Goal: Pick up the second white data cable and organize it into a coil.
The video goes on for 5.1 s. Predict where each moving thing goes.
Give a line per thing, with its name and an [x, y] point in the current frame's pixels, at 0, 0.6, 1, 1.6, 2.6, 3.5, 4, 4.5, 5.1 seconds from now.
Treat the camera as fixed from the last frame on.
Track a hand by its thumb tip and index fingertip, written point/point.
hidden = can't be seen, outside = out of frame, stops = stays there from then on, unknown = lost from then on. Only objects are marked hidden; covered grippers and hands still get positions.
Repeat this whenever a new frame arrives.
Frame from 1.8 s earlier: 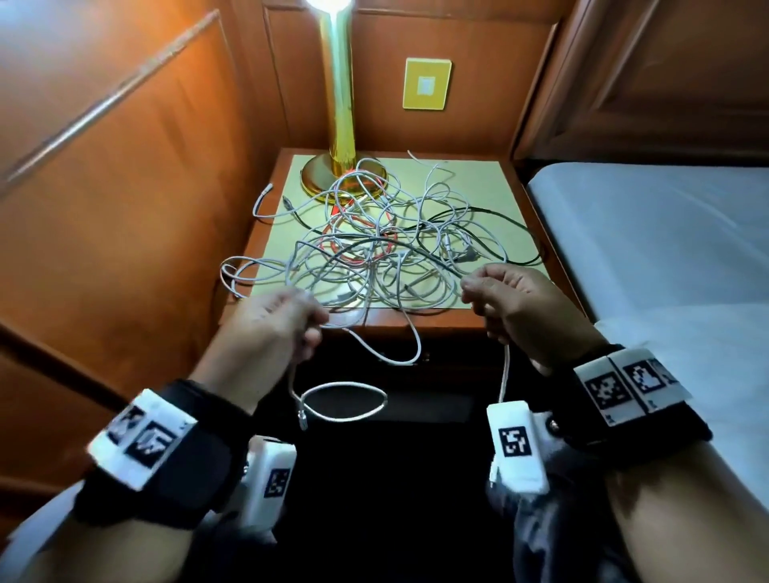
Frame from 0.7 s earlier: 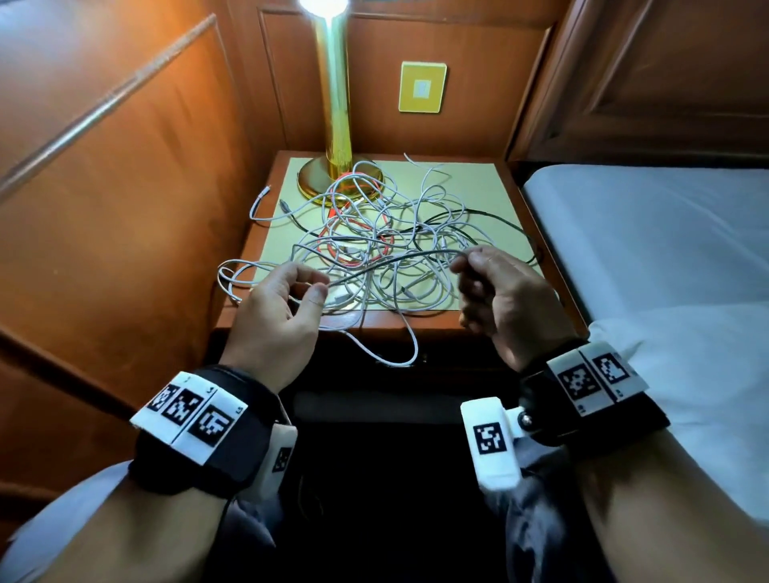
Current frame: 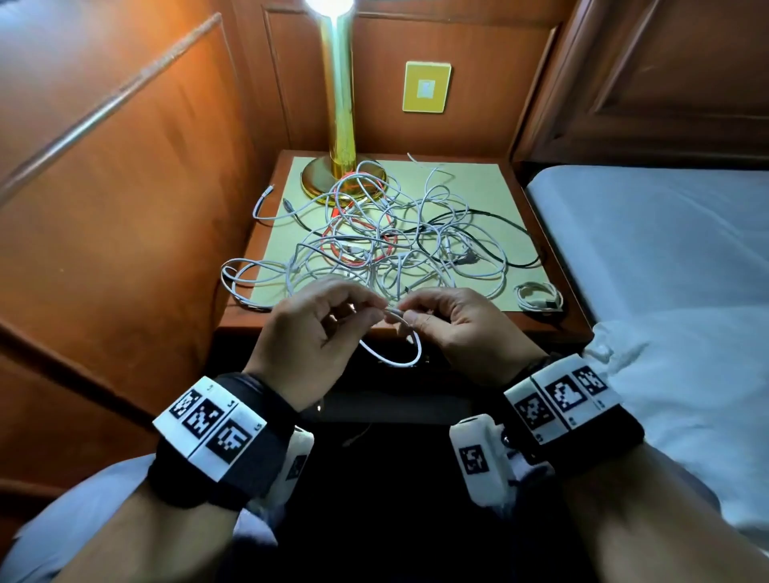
white data cable: [394, 316] [392, 327] [379, 314] [391, 320] [385, 318] [416, 261] [415, 268] [419, 285] [399, 327]
left hand: [377, 310]/[381, 300] [377, 308]/[374, 330] [360, 291]/[358, 317] [374, 292]/[375, 317] [371, 300]/[373, 297] [335, 287]/[347, 278] [339, 287]/[342, 281] [372, 328]/[375, 329] [380, 310]/[377, 308]
right hand: [404, 315]/[395, 323] [421, 314]/[385, 313] [403, 326]/[395, 311] [401, 317]/[408, 305] [400, 326]/[410, 330] [458, 262]/[445, 268] [461, 280]/[449, 291] [448, 278]/[436, 291] [406, 318]/[406, 334]

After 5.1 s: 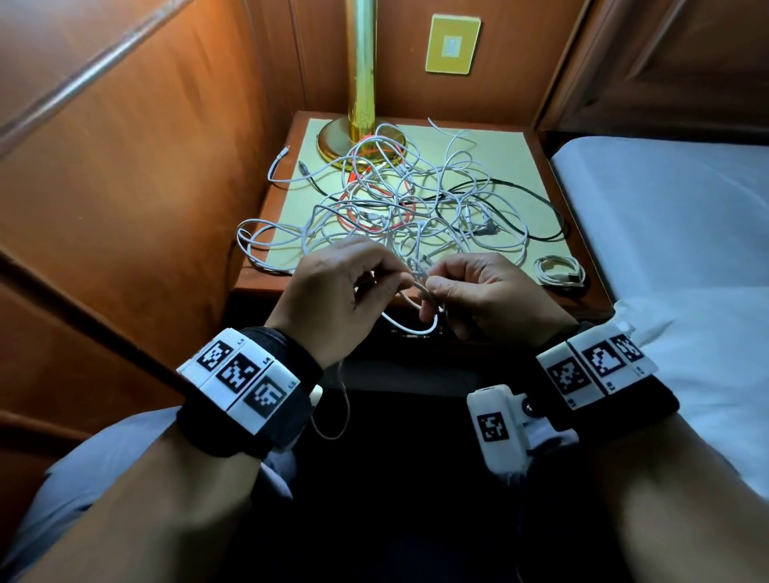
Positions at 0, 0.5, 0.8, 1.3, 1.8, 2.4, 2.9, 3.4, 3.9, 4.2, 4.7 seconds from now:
white data cable: [421, 291] [406, 297] [408, 286] [414, 282] [433, 269] [439, 251] [407, 265] [408, 268] [406, 261] [425, 250] [446, 235]
left hand: [403, 273]/[399, 271] [403, 259]/[390, 293] [415, 285]/[398, 291] [398, 259]/[408, 251] [406, 268]/[404, 257] [376, 251]/[393, 233] [386, 251]/[381, 244] [404, 282]/[402, 248] [399, 264]/[373, 256] [386, 250]/[375, 262] [374, 244]/[356, 251]
right hand: [428, 282]/[427, 299] [419, 268]/[421, 293] [429, 258]/[423, 281] [430, 255]/[422, 281] [457, 234]/[459, 265] [479, 219]/[472, 243] [442, 239]/[438, 270] [436, 241]/[430, 269] [430, 238]/[420, 269] [452, 225]/[440, 256] [479, 208]/[460, 238]

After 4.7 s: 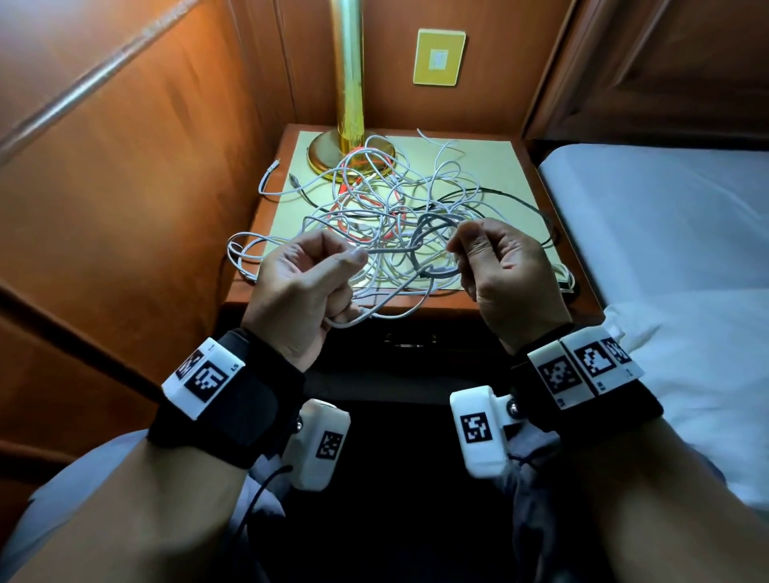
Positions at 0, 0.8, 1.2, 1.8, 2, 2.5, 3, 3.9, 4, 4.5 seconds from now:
white data cable: [433, 246] [458, 226] [482, 223] [493, 225] [454, 249] [407, 280] [402, 279] [387, 305] [387, 310] [381, 281]
left hand: [362, 257]/[344, 264] [355, 242]/[322, 265] [364, 239]/[346, 263] [399, 301]/[401, 330] [413, 297]/[417, 292] [392, 280]/[393, 281] [384, 282]/[379, 271] [371, 280]/[385, 296] [370, 281]/[380, 296] [356, 251]/[368, 278]
right hand: [465, 218]/[448, 248] [500, 202]/[479, 230] [521, 198]/[498, 231] [525, 204]/[501, 231] [485, 221]/[468, 250] [434, 242]/[417, 272] [421, 264]/[412, 249] [400, 293]/[425, 275] [397, 296]/[422, 276] [400, 282]/[403, 268]

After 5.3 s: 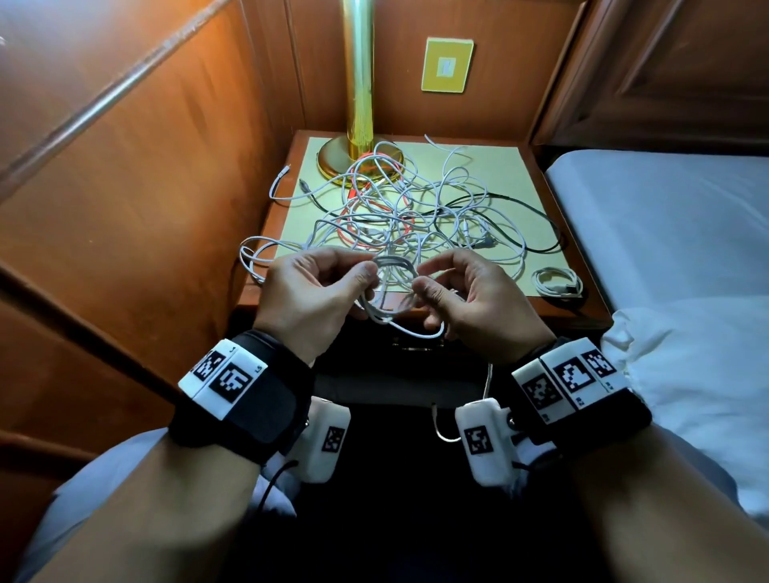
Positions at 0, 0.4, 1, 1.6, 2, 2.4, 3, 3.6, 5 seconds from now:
white data cable: [390, 288] [400, 303] [391, 291] [336, 248] [403, 317] [409, 318] [355, 254] [404, 292] [401, 281]
left hand: [373, 264]/[375, 261] [387, 293]/[386, 293] [368, 263]/[391, 281] [304, 227]/[317, 238] [397, 291]/[388, 309] [388, 291]/[396, 311] [324, 242]/[333, 257] [379, 264]/[375, 279] [375, 254]/[378, 269]
right hand: [414, 282]/[420, 275] [451, 266]/[443, 281] [405, 286]/[416, 285] [449, 277]/[468, 302] [451, 268]/[458, 284] [432, 266]/[408, 243] [385, 316]/[388, 304] [432, 269]/[426, 262] [438, 257]/[411, 270]

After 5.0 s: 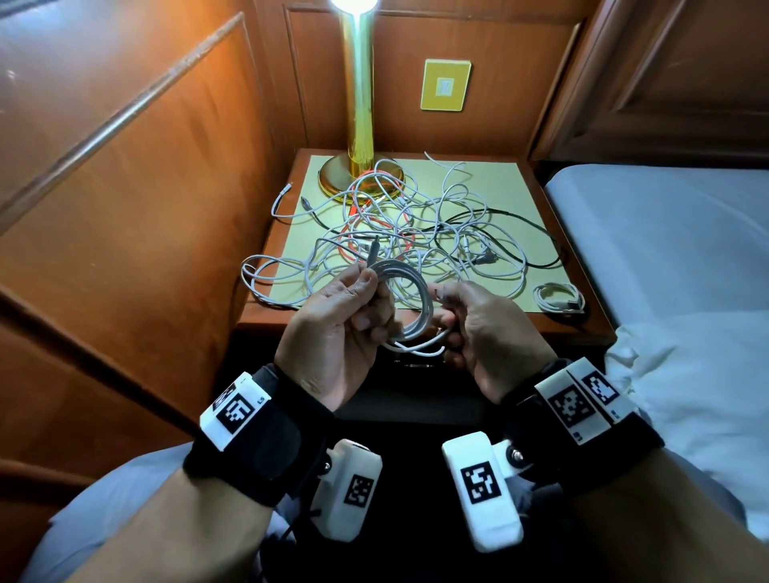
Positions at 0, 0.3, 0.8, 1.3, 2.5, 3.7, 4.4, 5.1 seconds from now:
left hand: [375, 275]/[378, 290] [375, 275]/[379, 291] [374, 275]/[374, 293] [370, 277]/[380, 300] [399, 280]/[400, 306] [399, 281]/[389, 269] [397, 290]/[398, 271] [388, 280]/[394, 297]
right hand: [438, 276]/[411, 289] [427, 277]/[427, 291] [395, 307]/[414, 288] [406, 297]/[417, 262] [450, 260]/[441, 246] [415, 290]/[407, 289] [423, 269]/[414, 293] [404, 290]/[405, 276]

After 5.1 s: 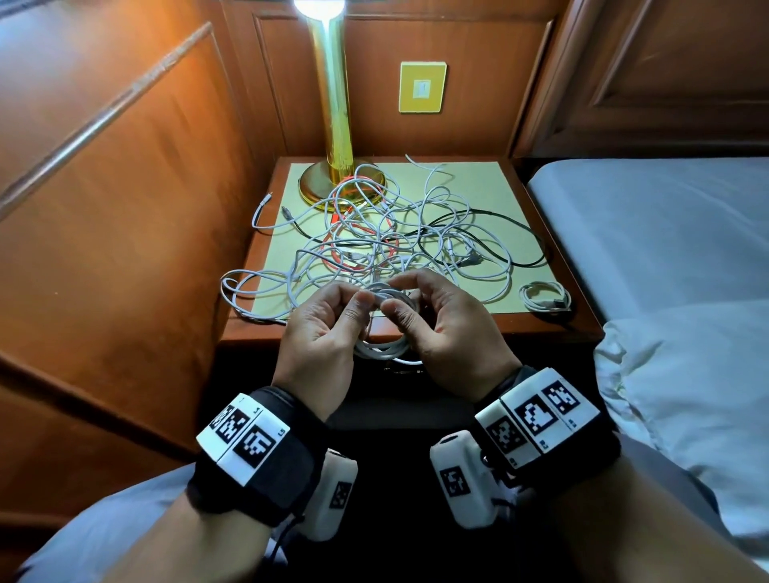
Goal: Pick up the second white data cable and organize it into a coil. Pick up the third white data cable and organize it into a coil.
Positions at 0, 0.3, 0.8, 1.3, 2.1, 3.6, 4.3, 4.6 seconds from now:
white data cable: [384, 320] [393, 324] [413, 309] [443, 297] [559, 275] [543, 256] stops
left hand: [366, 293]/[375, 309] [370, 295]/[383, 311] [395, 271]/[406, 288] [430, 256]/[439, 270] [534, 256]/[529, 260] [499, 254]/[504, 253] [520, 292]/[521, 307] [538, 276]/[534, 290]
right hand: [384, 302]/[385, 287] [393, 302]/[395, 300] [415, 281]/[416, 291] [449, 270]/[440, 276] [564, 266]/[571, 248] [549, 254]/[561, 253] [571, 266]/[583, 283] [584, 267]/[602, 291]

